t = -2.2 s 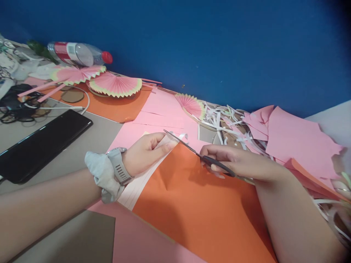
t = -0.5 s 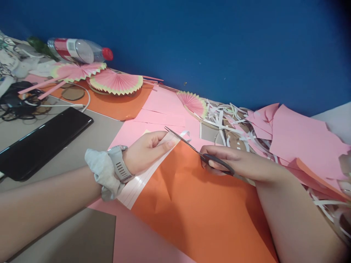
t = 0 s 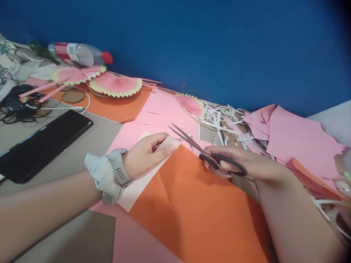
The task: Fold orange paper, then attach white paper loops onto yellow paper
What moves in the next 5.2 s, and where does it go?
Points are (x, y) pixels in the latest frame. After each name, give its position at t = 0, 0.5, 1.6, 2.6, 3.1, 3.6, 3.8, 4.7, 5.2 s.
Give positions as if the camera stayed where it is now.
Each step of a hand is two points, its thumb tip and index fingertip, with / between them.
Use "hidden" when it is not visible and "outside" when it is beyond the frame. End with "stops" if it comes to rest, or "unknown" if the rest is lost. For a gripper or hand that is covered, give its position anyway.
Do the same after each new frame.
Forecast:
black-handled scissors: (204, 152) hidden (190, 133) (186, 132) stops
orange paper sheet with taped edge: (199, 208) (199, 215) (188, 218) (190, 220) (190, 220) (190, 216) (190, 222) (189, 218) (188, 221)
white tape backing strip: (183, 136) (183, 136) (183, 136) (203, 139) (193, 151) (186, 138) (190, 140) (187, 136) (191, 143)
left hand: (178, 144)/(171, 152) (180, 152)/(183, 157) (179, 152)/(180, 164) (181, 157)/(188, 165) (180, 156)/(176, 168) (180, 154)/(185, 161) (182, 162)/(188, 169) (180, 155)/(184, 160) (182, 161)/(182, 167)

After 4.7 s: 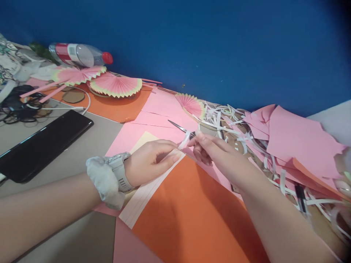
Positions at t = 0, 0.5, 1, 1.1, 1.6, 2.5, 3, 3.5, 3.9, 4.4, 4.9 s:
orange paper sheet with taped edge: (190, 218) (189, 221) (191, 215) (191, 215) (191, 216) (190, 219) (193, 216) (193, 211) (192, 212) (188, 208) (189, 211)
white tape backing strip: (187, 136) (191, 143) (191, 125) (191, 124) (190, 135) (180, 129) (183, 128) (199, 123) (192, 125) (191, 121) (200, 130)
left hand: (181, 155)/(185, 160) (182, 160)/(183, 167) (179, 151)/(179, 159) (179, 151)/(178, 160) (180, 152)/(180, 160) (181, 156)/(175, 166) (178, 151)/(177, 161) (167, 140)/(169, 127) (177, 141)/(174, 142) (177, 141)/(178, 144) (175, 138)/(176, 145)
right hand: (197, 133)/(190, 147) (195, 133)/(181, 136) (194, 135)/(179, 137) (193, 136)/(178, 137) (190, 136)/(188, 144) (187, 139)/(189, 148) (183, 146)/(185, 154) (204, 130)/(190, 134) (191, 144)/(170, 139) (189, 144)/(173, 140) (181, 149)/(178, 138)

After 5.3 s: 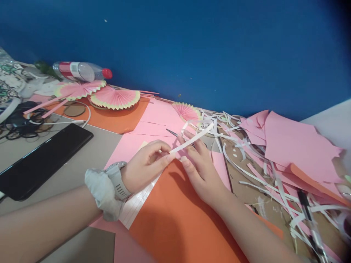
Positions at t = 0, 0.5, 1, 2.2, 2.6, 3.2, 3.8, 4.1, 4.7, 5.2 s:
orange paper sheet with taped edge: (189, 221) (190, 224) (191, 226) (193, 227) (205, 237) (216, 244) (211, 242) (207, 232) (189, 223) (184, 206)
white tape backing strip: (192, 140) (187, 143) (187, 149) (185, 164) hidden hidden (175, 161) (180, 158) (178, 159) (177, 159)
left hand: (175, 154)/(176, 156) (174, 154)/(176, 155) (171, 151)/(172, 156) (168, 151)/(176, 159) (172, 150)/(175, 143) (165, 193)/(169, 161) (140, 230)/(155, 187) (144, 224)/(156, 181) (138, 252)/(163, 197) (139, 241)/(161, 194)
right hand: (180, 158)/(174, 138) (177, 159)/(170, 147) (177, 170)/(177, 155) (201, 163)/(199, 173) unknown

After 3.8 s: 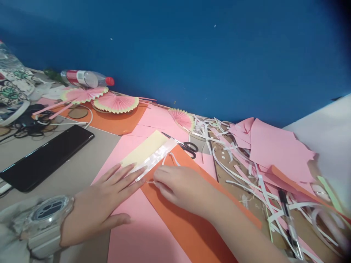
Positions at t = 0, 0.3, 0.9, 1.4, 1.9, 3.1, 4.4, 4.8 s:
orange paper sheet with taped edge: (189, 219) (189, 214) (179, 214) (177, 204) stops
left hand: (134, 220)/(148, 181) (138, 215)/(150, 176) (131, 239)/(155, 191) (133, 230)/(154, 188) (134, 233)/(154, 190) (135, 224)/(152, 182) (129, 214)/(152, 182) (134, 219)/(153, 182)
right hand: (160, 182)/(162, 189) (161, 172)/(166, 181) (155, 173)/(160, 183) (153, 176)/(162, 183) (152, 174)/(161, 183) (152, 174)/(158, 182) stops

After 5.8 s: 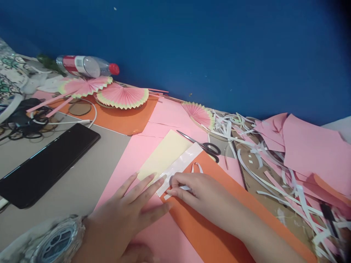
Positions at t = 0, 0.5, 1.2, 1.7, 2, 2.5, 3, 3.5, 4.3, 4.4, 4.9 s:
left hand: (150, 246)/(175, 203) (153, 250)/(177, 205) (155, 253)/(173, 203) (151, 253)/(172, 200) (150, 253)/(172, 199) (154, 255)/(172, 198) (153, 255)/(172, 200) stops

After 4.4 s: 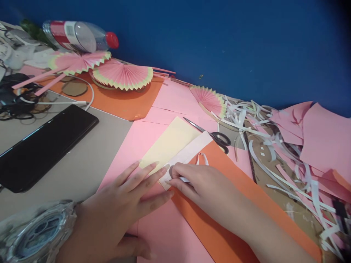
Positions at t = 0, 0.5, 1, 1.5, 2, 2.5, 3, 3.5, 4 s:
white tape backing strip: (201, 155) (201, 155) (201, 155) (202, 155) (210, 151) (214, 150) (214, 149) (208, 149) (207, 149)
left hand: (153, 247)/(176, 191) (154, 244)/(175, 190) (152, 241)/(174, 188) (149, 223)/(170, 183) (150, 235)/(168, 187) (155, 243)/(171, 187) (154, 250)/(170, 189) (153, 241)/(171, 187) (153, 233)/(173, 186)
right hand: (175, 178)/(185, 188) (176, 177)/(185, 188) (176, 177)/(184, 188) (177, 178)/(183, 187) (186, 182)/(182, 187) (190, 179)/(185, 188) (184, 174)/(189, 181) (184, 171)/(189, 180) (185, 171)/(188, 180)

